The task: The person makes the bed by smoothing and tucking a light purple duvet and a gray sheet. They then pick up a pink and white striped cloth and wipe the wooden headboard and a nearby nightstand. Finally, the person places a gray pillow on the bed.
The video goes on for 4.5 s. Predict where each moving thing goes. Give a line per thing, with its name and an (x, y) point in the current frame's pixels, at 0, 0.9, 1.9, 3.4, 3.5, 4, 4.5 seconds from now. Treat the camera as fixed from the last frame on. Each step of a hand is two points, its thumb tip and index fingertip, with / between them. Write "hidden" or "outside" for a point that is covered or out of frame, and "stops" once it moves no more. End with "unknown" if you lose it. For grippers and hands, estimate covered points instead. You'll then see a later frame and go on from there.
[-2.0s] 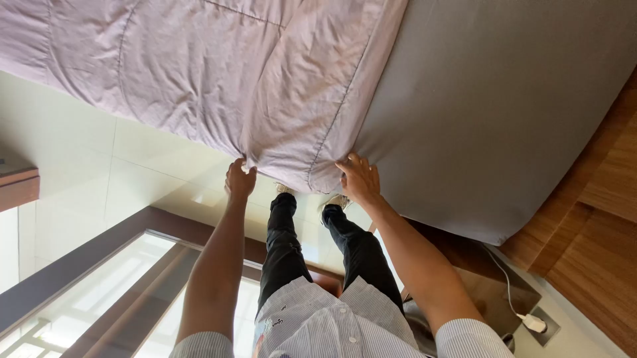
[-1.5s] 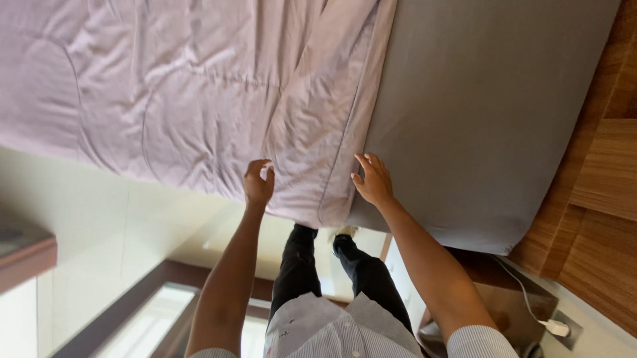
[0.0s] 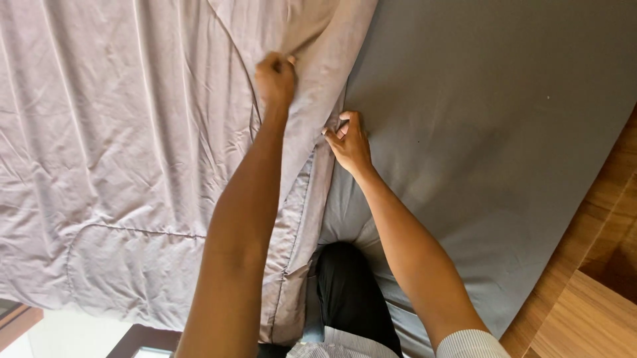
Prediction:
light purple duvet: (164, 149) (158, 146) (164, 145) (127, 223) (130, 227) (125, 239) (129, 247)
left hand: (287, 56)/(288, 61) (242, 91)/(233, 94) (239, 92)/(234, 96) (228, 309)/(223, 296) (228, 310)/(223, 297) (201, 336)/(196, 323) (192, 333)/(184, 324)
right hand: (324, 131)/(342, 117) (352, 130)/(357, 138) (310, 88)/(317, 49) (283, 301)/(299, 296) (274, 313)/(291, 302) (280, 343)/(285, 337) outside/(275, 357)

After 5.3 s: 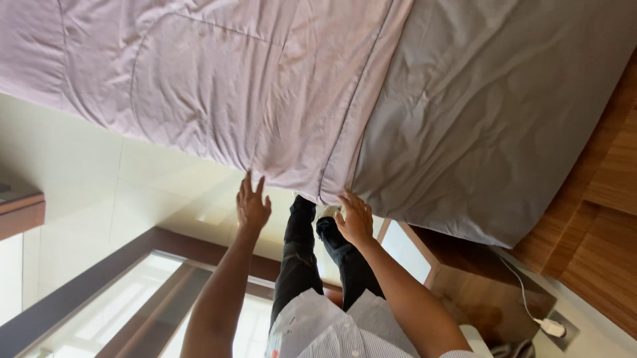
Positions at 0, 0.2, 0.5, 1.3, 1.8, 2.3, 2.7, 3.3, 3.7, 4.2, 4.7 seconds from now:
light purple duvet: (219, 82) (221, 76) (205, 63) (205, 21) stops
gray bed sheet: (493, 119) (493, 119) (493, 119) (493, 119) (493, 119) (493, 119) (440, 126) (494, 130) stops
left hand: (269, 196)/(264, 175) (299, 188)/(302, 168) (293, 178)/(294, 168) (268, 154)/(268, 150) (372, 211)/(385, 196) (439, 221)/(460, 208) (437, 242)/(459, 229) (403, 256)/(413, 237) (327, 217)/(331, 195) (254, 202)/(252, 182) (231, 206)/(227, 183)
right hand: (338, 213)/(340, 195) (338, 184)/(357, 170) (344, 197)/(348, 203) (357, 206)/(365, 200) (448, 219)/(444, 222) (509, 230)/(525, 239) (508, 243)/(512, 242) (500, 225)/(529, 219) (431, 219)/(458, 212) (329, 207)/(337, 195) (291, 193)/(300, 172)

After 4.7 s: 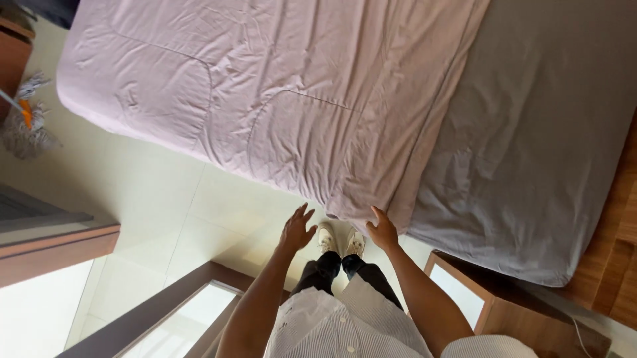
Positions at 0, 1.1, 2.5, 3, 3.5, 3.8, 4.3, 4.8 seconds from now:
left hand: (317, 230)/(313, 211) (143, 149)/(136, 125) (43, 5)/outside outside outside outside outside outside
right hand: (366, 222)/(373, 205) (213, 132)/(221, 108) (91, 43)/(108, 21) (83, 6)/outside outside outside outside outside

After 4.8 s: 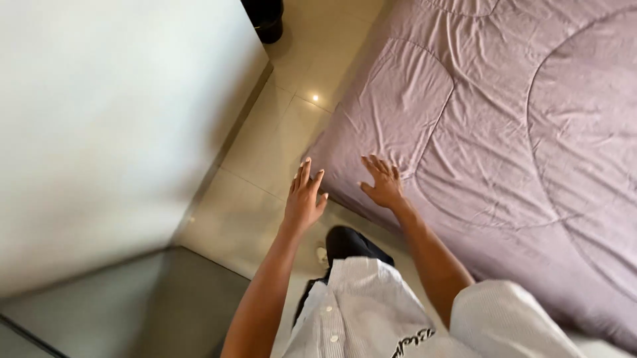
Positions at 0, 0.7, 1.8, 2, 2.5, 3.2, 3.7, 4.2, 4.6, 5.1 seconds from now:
light purple duvet: (503, 134) (503, 134) (503, 134) (503, 134) (503, 134) outside (485, 4) (493, 0) outside outside
left hand: (324, 195)/(320, 172) (298, 59)/(308, 36) outside outside outside outside outside outside outside outside
right hand: (363, 181)/(367, 151) (347, 60)/(372, 43) outside outside outside outside outside outside outside outside

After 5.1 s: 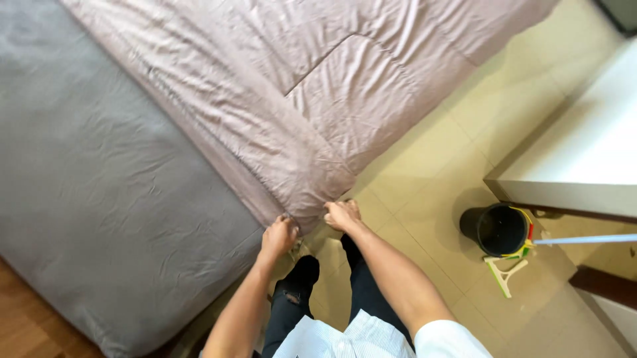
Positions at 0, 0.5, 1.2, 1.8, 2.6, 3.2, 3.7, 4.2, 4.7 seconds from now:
light purple duvet: (318, 85) (320, 49) (313, 42) (305, 35) (309, 20) (363, 33) stops
left hand: (296, 233)/(292, 220) (301, 225)/(300, 211) (306, 218)/(299, 196) (315, 263)/(318, 247) (317, 234)/(321, 218) (330, 245)/(315, 214) (327, 294)/(300, 276) outside/(250, 356) outside
right hand: (330, 217)/(326, 202) (334, 206)/(333, 195) (342, 193)/(340, 183) (331, 218)/(321, 193) (327, 220)/(327, 201) (357, 237)/(365, 206) (352, 275)/(344, 244) (306, 331)/(283, 310) outside

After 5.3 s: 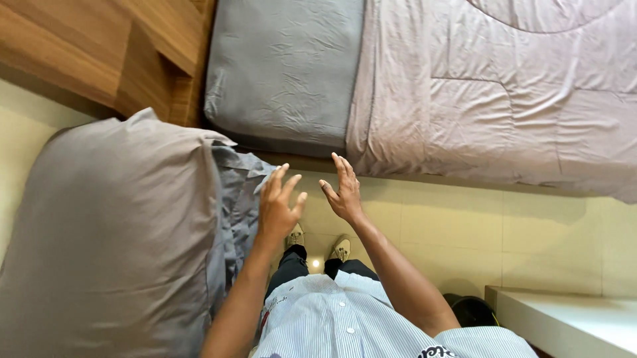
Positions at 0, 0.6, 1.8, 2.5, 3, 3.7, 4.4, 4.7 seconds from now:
light purple duvet: (498, 94) (498, 94) (498, 94) (459, 110) (463, 102) (470, 79) stops
left hand: (304, 196)/(298, 175) (335, 187)/(337, 165) (344, 127)/(336, 119) (350, 136)/(344, 136) (338, 165)/(332, 162) (370, 168)/(369, 161) (323, 230)/(313, 207) (299, 272)/(277, 260)
right hand: (322, 182)/(335, 155) (359, 178)/(378, 160) (400, 137)/(413, 128) (414, 153)/(426, 150) (413, 183)/(420, 183) (388, 173)/(394, 166) (322, 216)/(324, 194) (294, 262)/(279, 243)

